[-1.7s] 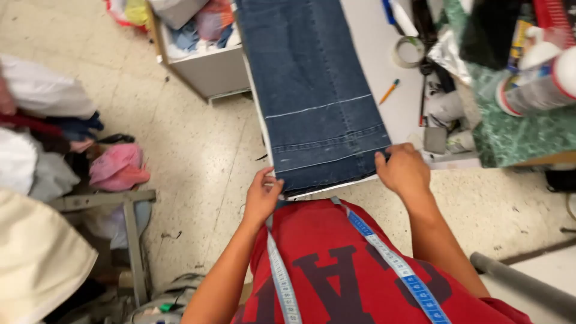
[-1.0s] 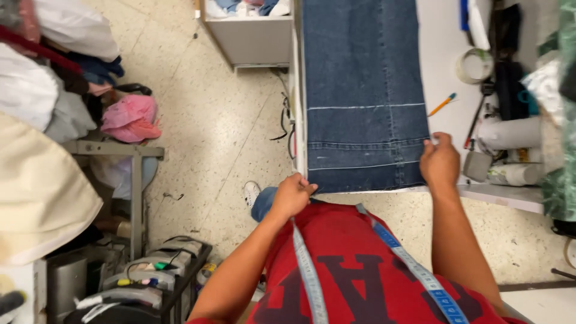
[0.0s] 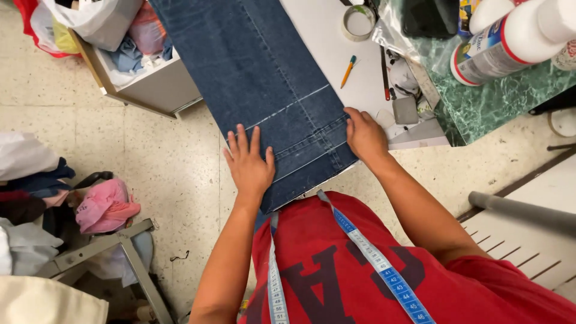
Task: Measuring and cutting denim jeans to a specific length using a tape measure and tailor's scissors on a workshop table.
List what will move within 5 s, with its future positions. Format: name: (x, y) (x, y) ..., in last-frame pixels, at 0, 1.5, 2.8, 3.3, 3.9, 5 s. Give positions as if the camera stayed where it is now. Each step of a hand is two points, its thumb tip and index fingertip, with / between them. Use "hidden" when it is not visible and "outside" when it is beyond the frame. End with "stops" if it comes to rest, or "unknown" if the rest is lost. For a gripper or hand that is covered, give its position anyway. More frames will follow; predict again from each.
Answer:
blue denim jeans: (259, 86) (282, 129) (273, 131) (260, 118) (249, 96) (240, 57)
left hand: (270, 150)/(256, 129) (283, 206)/(273, 208) (251, 190)/(246, 187) (276, 200)/(247, 185) (270, 164)/(253, 140) (262, 125)/(232, 107)
right hand: (349, 121)/(346, 110) (308, 147)/(311, 119) (277, 219)/(263, 207) (232, 150)/(223, 138) (310, 90)/(327, 65) (328, 90)/(337, 93)

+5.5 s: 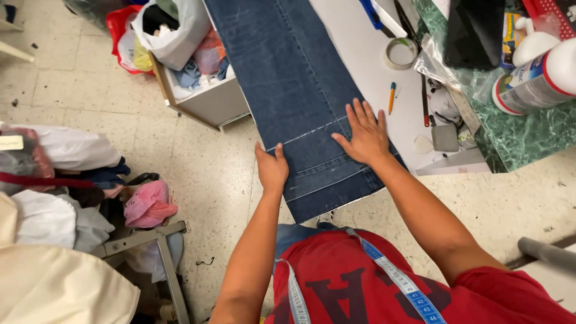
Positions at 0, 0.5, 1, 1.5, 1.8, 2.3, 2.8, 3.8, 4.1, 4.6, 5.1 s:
blue denim jeans: (292, 95) (293, 91) (298, 89) (283, 46) (267, 22) (271, 14) (266, 13) (262, 11) (267, 22) (267, 17) (274, 28)
left hand: (278, 146)/(256, 144) (276, 188)/(273, 185) (222, 206)/(222, 201) (221, 9)/(213, 15) outside/(203, 9) outside outside outside outside outside (279, 10)/(298, 5)
right hand: (334, 134)/(348, 107) (282, 160)/(293, 131) (283, 162)/(295, 131) (287, 155)/(293, 125) (285, 141)/(292, 112) (295, 119)/(321, 103) (292, 113)/(320, 100) (317, 80)/(345, 92) (319, 83)/(348, 95) (318, 86)/(347, 97) (326, 75)/(358, 79)

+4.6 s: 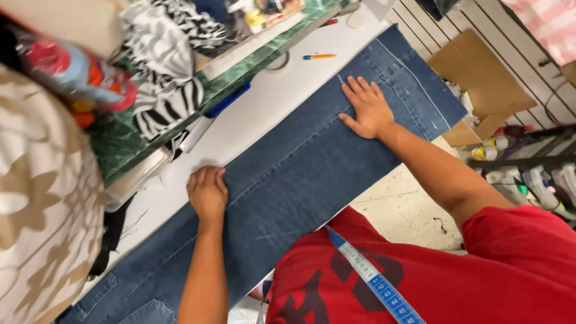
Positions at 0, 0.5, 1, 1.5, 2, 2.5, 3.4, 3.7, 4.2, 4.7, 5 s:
blue denim jeans: (265, 198) (278, 187) (267, 190) (257, 182) (268, 186) (261, 194) (265, 187) (265, 187) (265, 187) (265, 187) (280, 178)
blue and white tape measure: (364, 266) (364, 266) (364, 266) (364, 266) (364, 266) (364, 266) (432, 222) (420, 252) (470, 231) (489, 202) (522, 192)
left hand: (224, 168)/(220, 171) (279, 176)/(270, 157) (234, 222)/(209, 213) (292, 223)/(270, 211) (403, 153)/(386, 132) (427, 141)/(426, 117) (330, 213)/(339, 230) (308, 231)/(313, 245) (390, 175)/(395, 163) (429, 150)/(430, 136) (458, 120)/(447, 104)
right hand: (339, 118)/(343, 86) (330, 111)/(328, 78) (385, 106)/(383, 80) (434, 113)/(443, 89) (448, 100)/(455, 95) (397, 80)/(385, 53) (417, 191)/(421, 194) (407, 192)/(408, 188) (429, 178)/(416, 165) (462, 105)/(457, 92) (464, 104)/(465, 98)

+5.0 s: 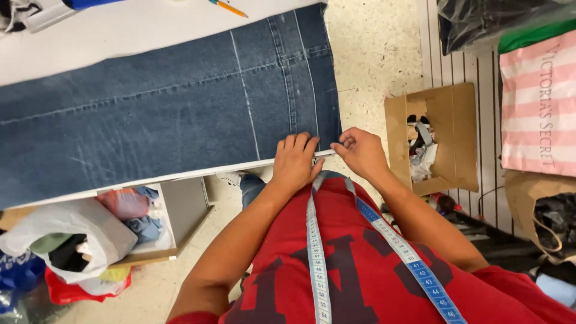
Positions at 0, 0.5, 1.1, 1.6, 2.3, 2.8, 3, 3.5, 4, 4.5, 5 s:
blue denim jeans: (135, 117) (126, 119) (102, 126) (107, 131) (117, 141) (147, 127) (169, 126) (174, 121) (141, 121) (128, 121) (145, 115)
left hand: (321, 160)/(317, 139) (149, 136)/(154, 134) (209, 135)/(194, 125) (295, 162)/(290, 135) (277, 162)/(262, 139) (267, 161)/(251, 134) (318, 158)/(320, 146) (315, 159)/(325, 149) (299, 169)/(323, 155) (293, 171)/(313, 159) (342, 130)/(340, 118)
right hand: (336, 148)/(342, 143) (311, 147)/(312, 132) (320, 93)/(339, 78) (301, 64)/(305, 50) (276, 83)/(285, 43) (306, 90)/(301, 65) (332, 74)/(324, 61) (331, 75)/(326, 59) (304, 40)/(307, 14) (330, 21)/(320, 12) (319, 31)/(313, 23)

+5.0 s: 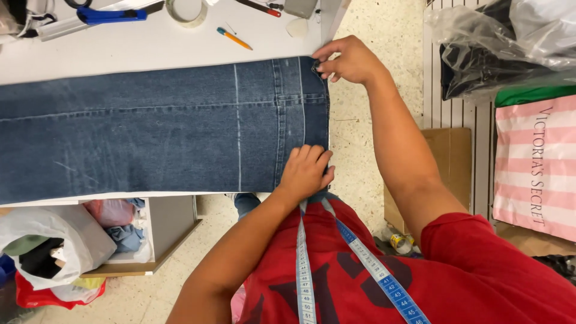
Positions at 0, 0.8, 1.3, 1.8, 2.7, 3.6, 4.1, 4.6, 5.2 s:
blue denim jeans: (131, 131) (110, 141) (121, 140) (135, 135) (152, 150) (118, 145) (101, 138) (93, 139) (110, 139)
left hand: (332, 165)/(330, 153) (328, 189)/(333, 165) (238, 195)/(241, 181) (240, 185)/(248, 175) (231, 190)/(245, 176) (261, 198)/(264, 171) (263, 196)/(261, 176) (258, 166)/(252, 136) (240, 95)/(236, 65)
right hand: (318, 67)/(313, 59) (300, 88)/(311, 55) (306, 101)/(311, 81) (300, 190)/(299, 166) (335, 186)/(327, 184) (307, 176)/(311, 173) (266, 85)/(269, 68) (245, 75)/(243, 69) (254, 90)/(249, 71)

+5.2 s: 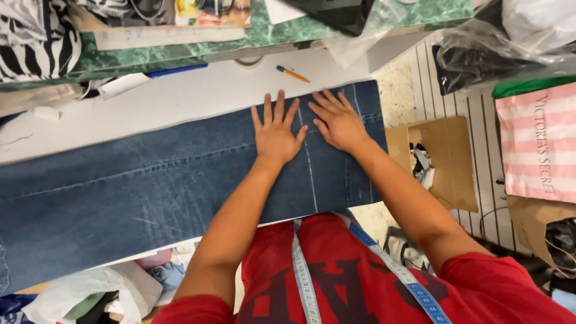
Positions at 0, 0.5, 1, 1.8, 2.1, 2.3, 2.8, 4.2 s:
blue denim jeans: (171, 184) (177, 180) (190, 190) stops
blue and white tape measure: (303, 277) (303, 277) (365, 270) (362, 278) (392, 263) (412, 240) (368, 211) (411, 131)
left hand: (307, 127)/(297, 100) (303, 142)/(292, 117) (321, 239)/(324, 224) (341, 196)/(347, 190) (328, 228)/(346, 193) (323, 186)/(329, 177) (332, 163)/(341, 136) (343, 117)/(322, 105)
right hand: (316, 120)/(309, 103) (357, 111)/(355, 89) (374, 260)/(349, 255) (365, 249)/(353, 232) outside outside (372, 118)/(346, 119) (374, 90)/(380, 94)

